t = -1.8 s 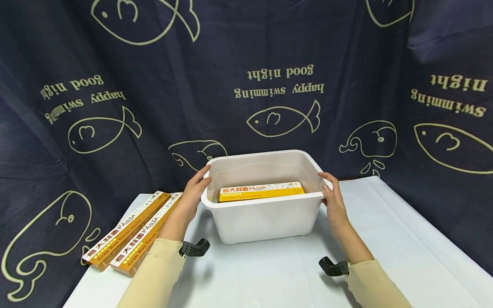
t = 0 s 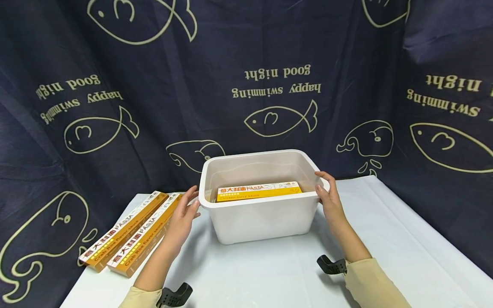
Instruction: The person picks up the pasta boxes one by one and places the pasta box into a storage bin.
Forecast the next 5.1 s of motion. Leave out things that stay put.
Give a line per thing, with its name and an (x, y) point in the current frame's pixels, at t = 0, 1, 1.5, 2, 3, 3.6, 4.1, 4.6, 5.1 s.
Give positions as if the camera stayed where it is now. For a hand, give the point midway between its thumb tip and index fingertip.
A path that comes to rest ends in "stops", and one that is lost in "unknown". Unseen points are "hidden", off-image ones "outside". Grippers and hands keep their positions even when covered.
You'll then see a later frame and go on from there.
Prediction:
left hand: (197, 194) (168, 220) (158, 226) (147, 230) (135, 243) (134, 249) (134, 252) (132, 249) (129, 243)

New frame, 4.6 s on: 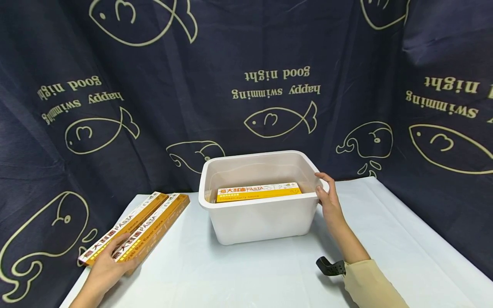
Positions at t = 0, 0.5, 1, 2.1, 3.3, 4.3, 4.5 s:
long orange and white pasta box: (151, 229) (149, 227) (147, 225) (145, 223) (146, 214) (147, 188) (154, 181)
left hand: (132, 249) (129, 243) (124, 237) (112, 234) (113, 223) (107, 206) (113, 202)

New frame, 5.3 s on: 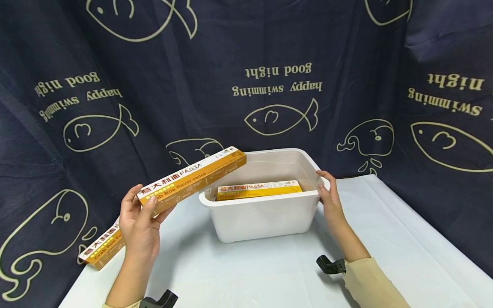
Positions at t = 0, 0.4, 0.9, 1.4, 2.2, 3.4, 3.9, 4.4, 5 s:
long orange and white pasta box: (193, 179) (203, 183) (218, 184) (229, 187) (240, 188) (261, 195) stops
left hand: (148, 191) (157, 192) (170, 186) (179, 182) (199, 176) (214, 182) (213, 184) (211, 188) (204, 199)

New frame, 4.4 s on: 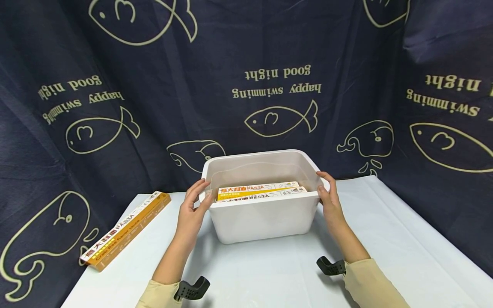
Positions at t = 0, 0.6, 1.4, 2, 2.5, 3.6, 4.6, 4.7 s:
left hand: (211, 189) (204, 200) (178, 211) (153, 215) (135, 220) (116, 235) (106, 246) (106, 247)

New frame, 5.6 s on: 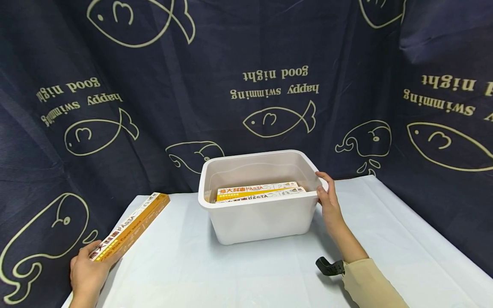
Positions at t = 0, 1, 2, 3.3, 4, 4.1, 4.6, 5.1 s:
long orange and white pasta box: (127, 230) (128, 226) (131, 225) (137, 211) (143, 198) (145, 197) (154, 190) (169, 183)
left hand: (106, 250) (99, 240) (99, 237) (107, 228) (110, 219) (112, 218) (119, 210) (133, 201)

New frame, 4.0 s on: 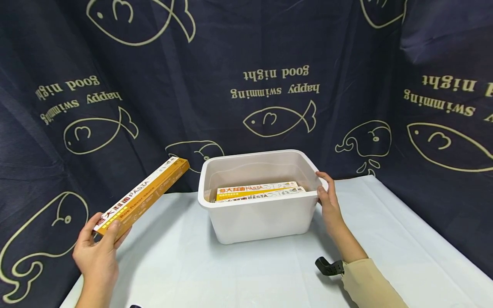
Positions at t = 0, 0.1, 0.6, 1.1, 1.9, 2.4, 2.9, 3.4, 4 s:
long orange and white pasta box: (143, 198) (144, 196) (154, 189) (169, 183) (191, 179) (199, 177) (207, 176) (219, 179) (232, 180)
left hand: (110, 218) (112, 217) (119, 209) (133, 201) (155, 192) (159, 184) (164, 175) (180, 170) (198, 169)

